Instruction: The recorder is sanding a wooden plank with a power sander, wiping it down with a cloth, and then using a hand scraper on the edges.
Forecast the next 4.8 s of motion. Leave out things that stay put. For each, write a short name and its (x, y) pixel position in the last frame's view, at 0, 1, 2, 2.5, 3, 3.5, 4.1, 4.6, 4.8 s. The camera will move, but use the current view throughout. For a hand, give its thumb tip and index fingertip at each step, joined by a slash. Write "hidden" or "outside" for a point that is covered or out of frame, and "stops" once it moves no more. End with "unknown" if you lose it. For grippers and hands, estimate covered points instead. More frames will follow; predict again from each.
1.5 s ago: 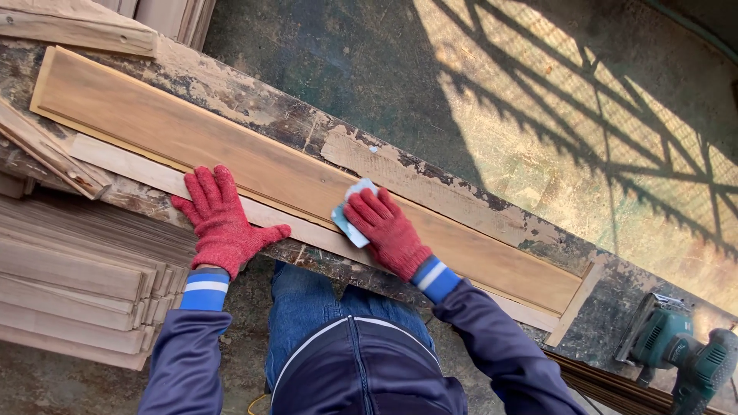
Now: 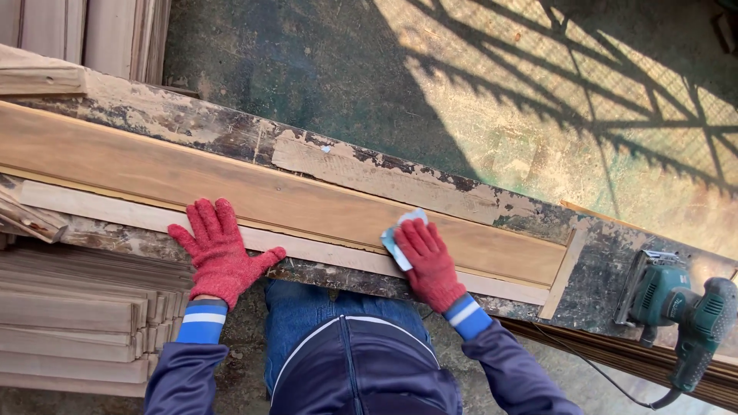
folded light-blue sandpaper: (402, 237) (334, 225) (454, 243) (327, 199) (419, 228) (422, 234) (384, 224) (336, 206) (415, 238)
left hand: (282, 252)/(222, 202) (280, 253)/(216, 201) (273, 251)/(209, 203) (284, 257)/(258, 217) (373, 281)/(331, 231) stops
right hand: (399, 258)/(394, 231) (332, 246)/(325, 217) (442, 260)/(447, 235) (330, 228)/(321, 197) (420, 247)/(411, 225) (440, 243)/(416, 234) (407, 226)/(373, 225) (361, 209)/(329, 206) (434, 241)/(405, 238)

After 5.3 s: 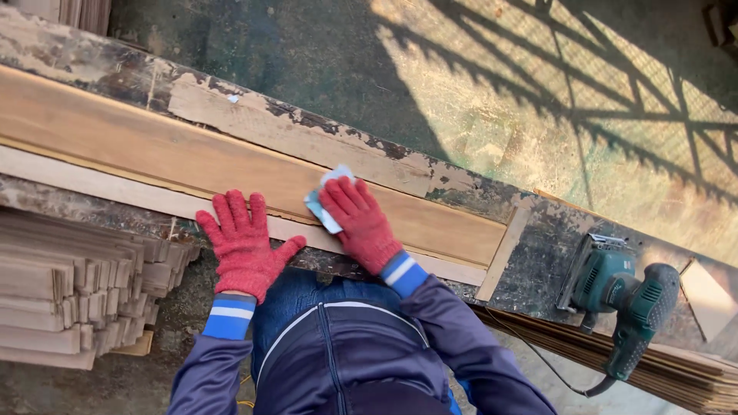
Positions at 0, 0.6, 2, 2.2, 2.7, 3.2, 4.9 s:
long light-brown wooden plank: (145, 144) (145, 144) (145, 144) (145, 144) (145, 144) (145, 144) (110, 150)
folded light-blue sandpaper: (329, 198) (342, 216) (438, 255) (404, 245) (406, 246) (473, 276) (435, 222)
right hand: (331, 219)/(319, 192) (346, 241)/(336, 210) (438, 277)/(432, 249) (402, 266)/(393, 238) (408, 257)/(393, 241) (473, 285)/(460, 266) (408, 219)/(431, 215)

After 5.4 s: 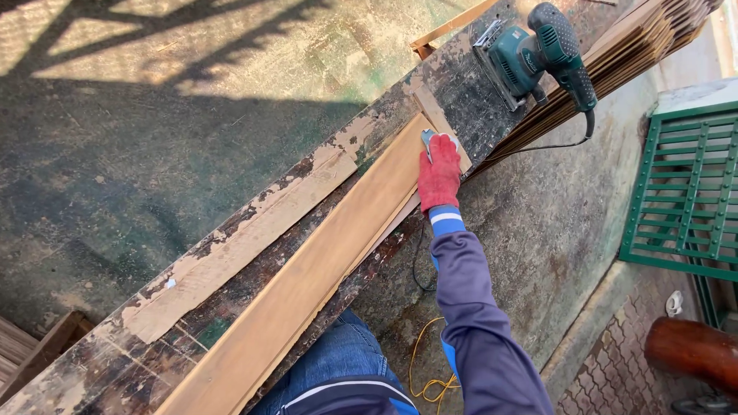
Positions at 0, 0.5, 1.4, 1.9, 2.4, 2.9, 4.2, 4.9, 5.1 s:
long light-brown wooden plank: (233, 362) (251, 355) (277, 338) (246, 349) outside outside outside outside outside
folded light-blue sandpaper: (429, 142) (436, 130) (484, 199) (345, 242) outside outside outside outside outside
right hand: (419, 157)/(430, 139) (426, 148)/(434, 130) (491, 200)/(482, 195) (360, 262)/(335, 243) outside outside outside outside outside

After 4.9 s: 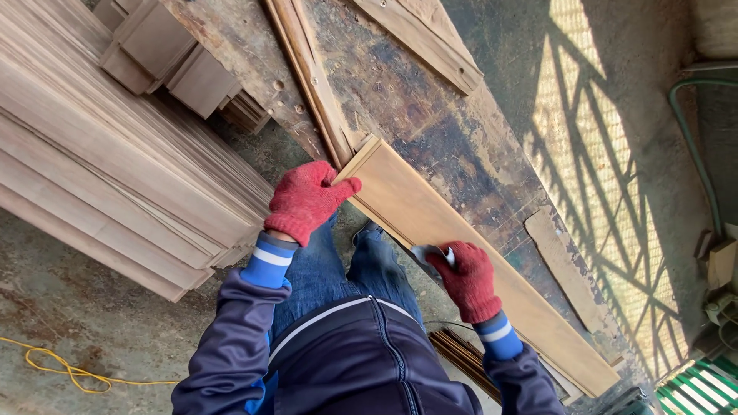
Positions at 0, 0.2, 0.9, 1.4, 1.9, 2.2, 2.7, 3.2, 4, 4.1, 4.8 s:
long light-brown wooden plank: (496, 282) (498, 279) (510, 285) (518, 276) (538, 281) (532, 274) (528, 267) (534, 283) (502, 269) (501, 268) (498, 264)
folded light-blue sandpaper: (434, 255) (401, 228) (389, 213) (496, 297) (500, 291) (446, 255) (479, 278) (524, 321) (540, 331) (538, 333) (555, 344)
left hand: (357, 181)/(335, 193) (353, 183)/(334, 193) (338, 164)/(329, 172) (467, 182)/(454, 133) (472, 185)/(454, 138) (469, 182)/(452, 136) (470, 181)/(450, 136) (469, 182)/(463, 141) (531, 248)/(527, 212) (531, 248)/(526, 212) (528, 246)/(544, 223)
right hand: (419, 253)/(438, 257) (388, 231)/(408, 233) (383, 217)/(404, 218) (492, 299)/(501, 298) (494, 291)/(503, 287) (450, 261)/(458, 257) (479, 280)/(487, 277) (522, 323)/(530, 321) (535, 332)/(546, 333) (536, 335)/(547, 337) (554, 347)/(564, 349)

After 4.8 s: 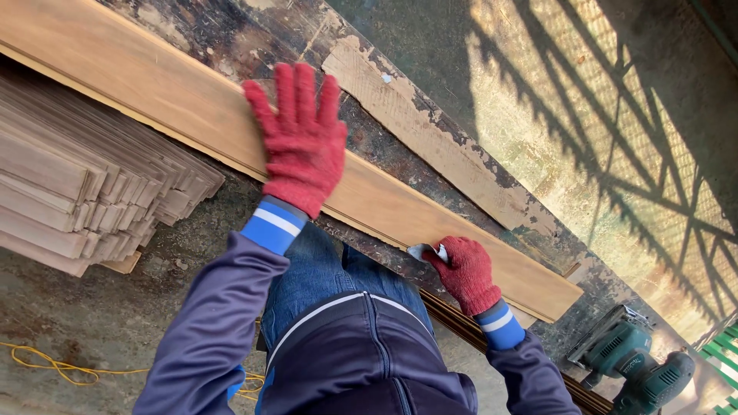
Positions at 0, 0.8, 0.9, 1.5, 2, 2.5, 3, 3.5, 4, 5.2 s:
long light-brown wooden plank: (265, 138) (277, 133) (283, 134) (279, 132) (293, 144) (330, 157) (341, 174) (321, 164) (350, 182) (441, 228)
folded light-blue sandpaper: (428, 252) (389, 238) (388, 235) (408, 242) (458, 277) (475, 281) (463, 276) (432, 259) (453, 272) (480, 293)
left hand: (346, 122)/(335, 77) (395, 157)/(384, 115) (395, 158)/(384, 116) (398, 157)/(386, 115) (453, 193)/(473, 162) (472, 203)/(471, 170) (450, 203)/(469, 169) (456, 212)/(459, 168) (456, 213)/(459, 168) (503, 248)/(505, 220)
right hand: (425, 256)/(439, 257) (396, 251)/(406, 242) (394, 248)/(408, 239) (414, 252)/(427, 245) (454, 276)/(469, 274) (473, 285)/(485, 283) (466, 281)/(475, 276) (440, 266)/(448, 260) (462, 277)/(469, 272) (488, 302)/(499, 297)

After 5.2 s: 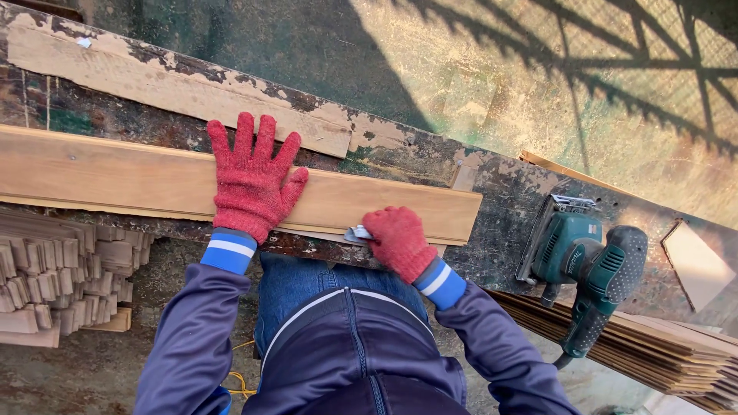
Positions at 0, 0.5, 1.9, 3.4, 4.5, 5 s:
long light-brown wooden plank: (40, 167) (51, 177) (100, 187) (86, 179) (100, 199) (196, 292)
folded light-blue sandpaper: (357, 233) (389, 234) (450, 235) (425, 231) (394, 306) (361, 362)
left hand: (307, 170)/(296, 138) (303, 171)/(293, 138) (304, 172)/(292, 140) (301, 167)/(289, 135) (242, 231)/(229, 201) (79, 389)/(57, 344)
right hand: (374, 240)/(381, 230) (397, 237)/(407, 231) (452, 237)/(458, 232) (423, 233)/(440, 230) (385, 315)/(396, 314) (352, 368)/(364, 368)

